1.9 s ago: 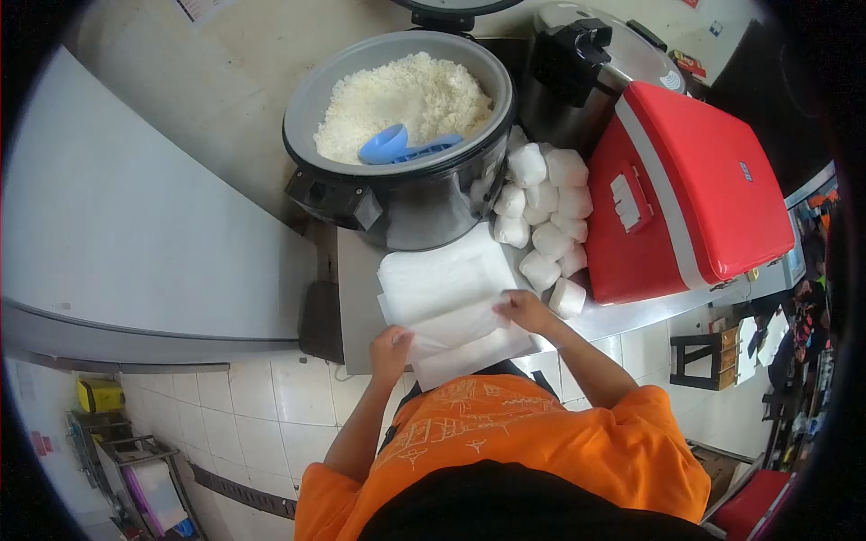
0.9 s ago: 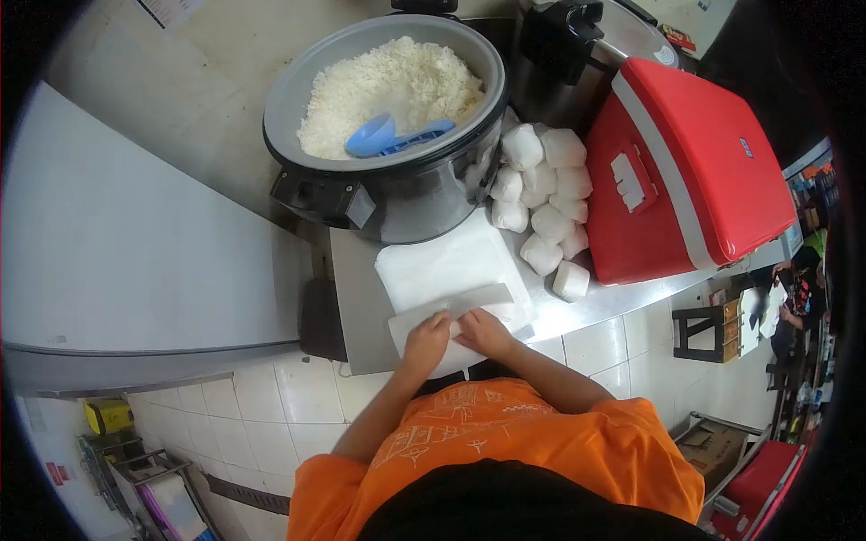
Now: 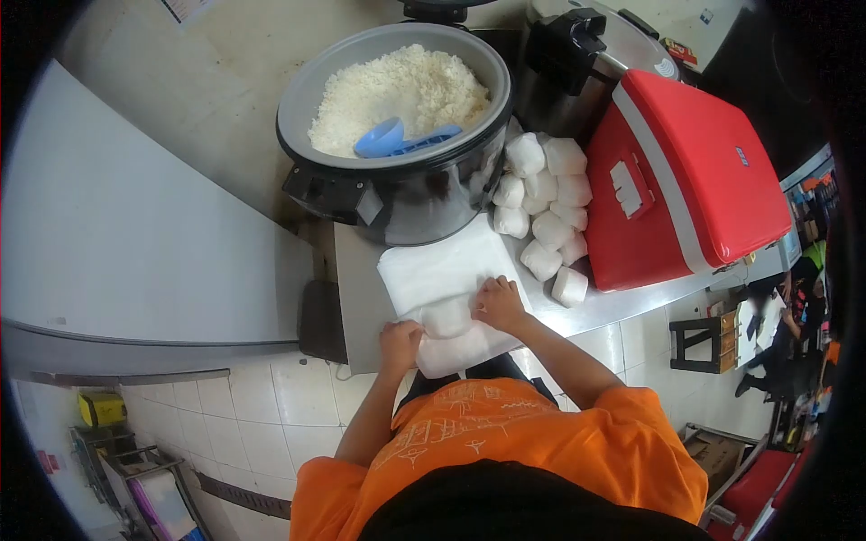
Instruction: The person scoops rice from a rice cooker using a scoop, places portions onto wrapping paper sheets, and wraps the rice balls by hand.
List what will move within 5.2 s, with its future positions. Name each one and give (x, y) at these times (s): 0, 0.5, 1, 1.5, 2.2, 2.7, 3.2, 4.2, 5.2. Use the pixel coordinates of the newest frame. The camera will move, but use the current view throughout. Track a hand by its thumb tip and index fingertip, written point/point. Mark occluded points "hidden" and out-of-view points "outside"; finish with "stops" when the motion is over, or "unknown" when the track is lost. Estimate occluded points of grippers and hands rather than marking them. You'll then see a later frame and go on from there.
rice ball wrapped in white paper: (445, 319) (446, 320) (455, 310) (476, 276) hidden hidden hidden hidden hidden
left hand: (420, 333)/(417, 330) (424, 327)/(421, 321) (453, 311)/(438, 304) (453, 284)/(448, 273) (451, 444)/(450, 447) (511, 509)/(517, 505) (524, 487)/(531, 481) (610, 481)/(613, 468) outside
right hand: (476, 315)/(481, 303) (473, 322)/(470, 307) (470, 343)/(470, 310) (478, 275)/(472, 272) (446, 333)/(439, 334) (442, 483)/(439, 480) (451, 438)/(441, 430) (562, 533)/(553, 530) unknown

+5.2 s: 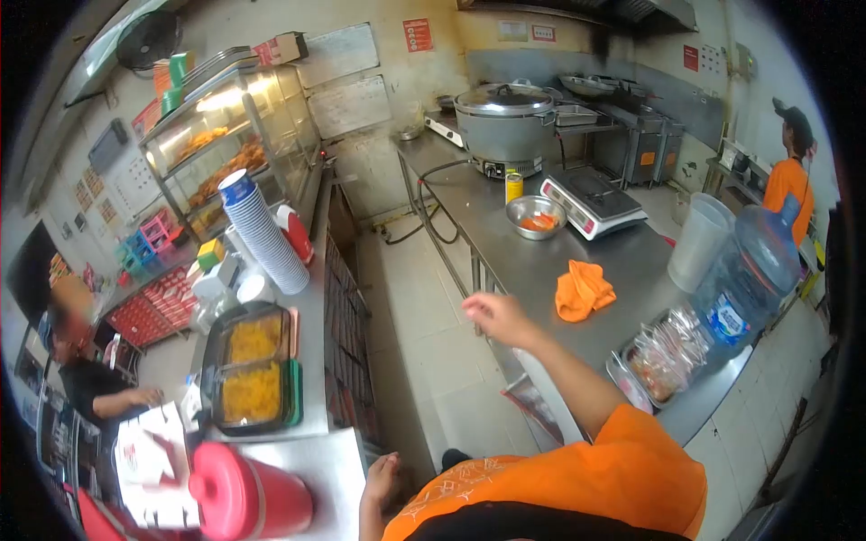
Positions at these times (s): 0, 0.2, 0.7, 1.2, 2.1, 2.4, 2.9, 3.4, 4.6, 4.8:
large steel cooker lid: (506, 99) (506, 99) (506, 99) (501, 101) (513, 112) (515, 95) (520, 83) (515, 92) (513, 105) (513, 105)
left hand: (392, 459)/(397, 457) (390, 395)/(395, 396) (414, 242)/(425, 251) (372, 242)/(373, 249) (398, 217)/(399, 223) (400, 218)/(400, 225) (413, 216)/(413, 223) (424, 214)/(425, 222) (440, 241)/(434, 248) unknown
right hand: (469, 314)/(467, 307) (497, 216)/(497, 213) (509, 108)/(508, 110) (496, 88)/(504, 89) (509, 90)/(515, 88) (512, 76)/(518, 76) (516, 66)/(524, 69) (515, 72)/(520, 73) (439, 310)/(439, 323) (405, 332)/(407, 338)

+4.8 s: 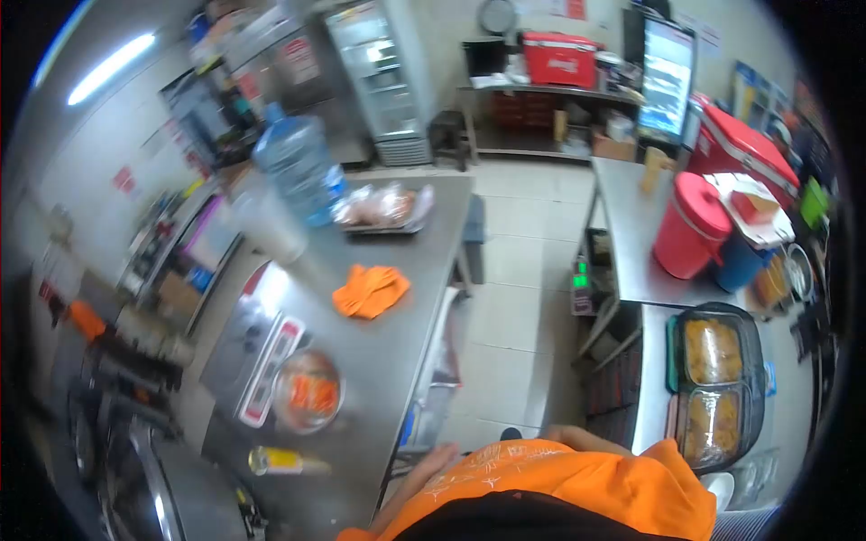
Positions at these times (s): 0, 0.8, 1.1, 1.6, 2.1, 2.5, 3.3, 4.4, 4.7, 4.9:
right hand: (530, 444)/(528, 443) (573, 286)/(579, 293) (576, 237)/(577, 247) (560, 159)/(564, 164) (533, 143)/(537, 146) (515, 92)/(516, 94) (493, 54)/(493, 54) (488, 50)/(490, 49) stops

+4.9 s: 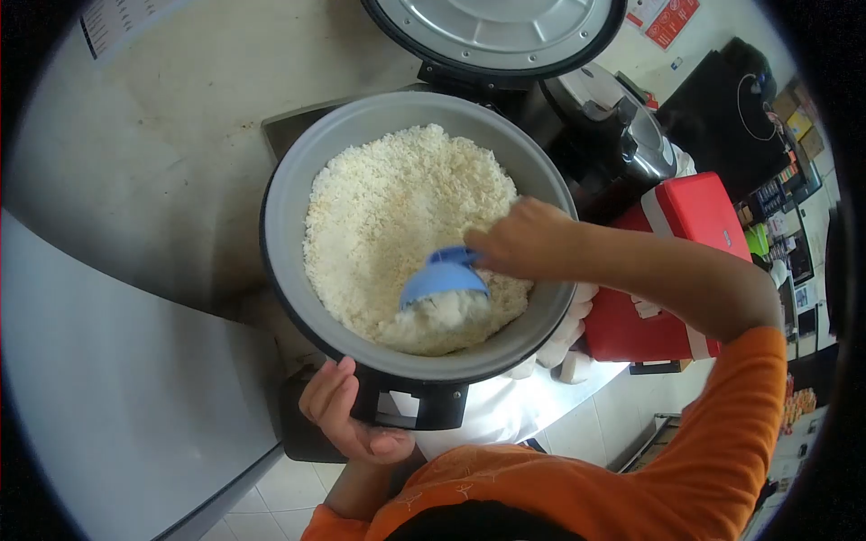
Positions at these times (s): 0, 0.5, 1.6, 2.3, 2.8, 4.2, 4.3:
blue plastic rice scoop: (448, 276) (461, 317) (442, 231) (460, 393) (450, 396) (417, 268) (417, 268)
rice ball wrapped in white paper: hidden hidden (456, 404) (456, 404) (456, 404) (449, 439) (449, 449)
left hand: (379, 442)/(348, 376) (379, 441)/(350, 376) (460, 458)/(432, 446) (466, 481)/(465, 464) (469, 477)/(467, 465) (419, 450)/(411, 445) (436, 425)/(432, 416)
right hand: (485, 273)/(491, 257) (504, 308)/(509, 283) (537, 280)/(534, 278) (506, 411)/(507, 396) (484, 433)/(489, 402) (507, 432)/(511, 425) (497, 460)/(492, 447)

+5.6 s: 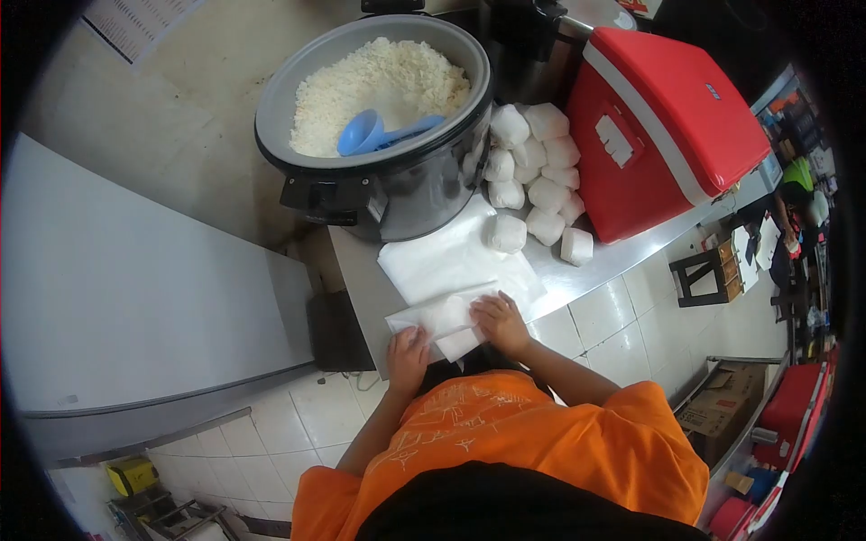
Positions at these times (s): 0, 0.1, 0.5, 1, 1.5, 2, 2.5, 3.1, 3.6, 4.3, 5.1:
blue plastic rice scoop: (376, 135) (376, 135) (376, 135) (376, 135) (376, 135) (376, 135) (376, 135) (351, 103) (372, 155) (384, 141) (479, 228)
rice ball wrapped in white paper: (445, 315) (443, 315) (439, 313) (448, 312) (464, 279) (520, 196) (511, 216) stops
round portion of rice: hidden hidden hidden hidden hidden hidden hidden hidden hidden (382, 157) (462, 223)
left hand: (426, 347)/(423, 333) (422, 341)/(419, 332) (419, 315)/(412, 306) (440, 325)/(428, 311) (466, 285)/(448, 262) (464, 283)/(441, 261) (445, 295)/(423, 264) (272, 196)/(259, 169) (280, 194)/(268, 166) (276, 192)/(272, 164) (438, 337)/(427, 317)
right hand: (479, 324)/(472, 311) (479, 315)/(474, 306) (463, 303)/(458, 288) (461, 337)/(465, 303) (476, 291)/(477, 265) (515, 203)/(524, 176) (409, 108)/(416, 100) (368, 82)/(365, 76) (398, 141)/(406, 131) (411, 117)/(419, 110) (499, 245)/(505, 264)

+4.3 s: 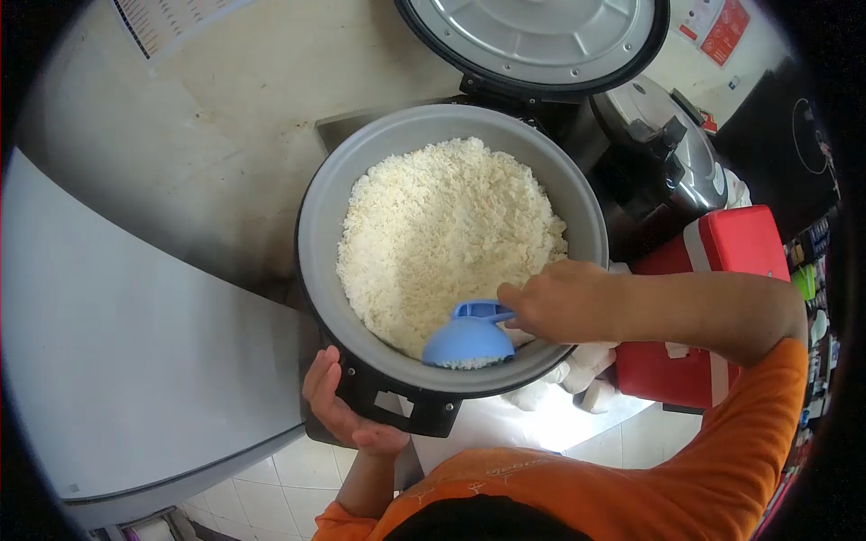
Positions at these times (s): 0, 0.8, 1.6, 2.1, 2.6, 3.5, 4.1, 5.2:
blue plastic rice scoop: (472, 334) (535, 425) (466, 414) (468, 239) (451, 290) stops
rice ball wrapped in white paper: (529, 396) (529, 396) (529, 396) (529, 396) (537, 395) (553, 408) stops
white wrapping paper sheet: (487, 427) (487, 427) (487, 427) (487, 427) (487, 427) (475, 444) (475, 447) (467, 466)
round portion of rice: (468, 361) (523, 423) (481, 421) (464, 419) (464, 419) (464, 419) (464, 419) (455, 453)
left hand: (354, 436)/(335, 365) (455, 473)/(448, 454) (448, 491)/(449, 469) (447, 466)/(452, 450) (448, 475)/(453, 458) (447, 476)/(451, 465) (453, 475)/(455, 464) (426, 486)/(425, 481)
right hand: (517, 325)/(523, 307) (551, 451)/(548, 458) (468, 438)/(490, 422) (515, 381)/(550, 360) (503, 416)/(503, 400) (485, 470)/(484, 450) (469, 468)/(470, 465) (510, 450)/(511, 448)

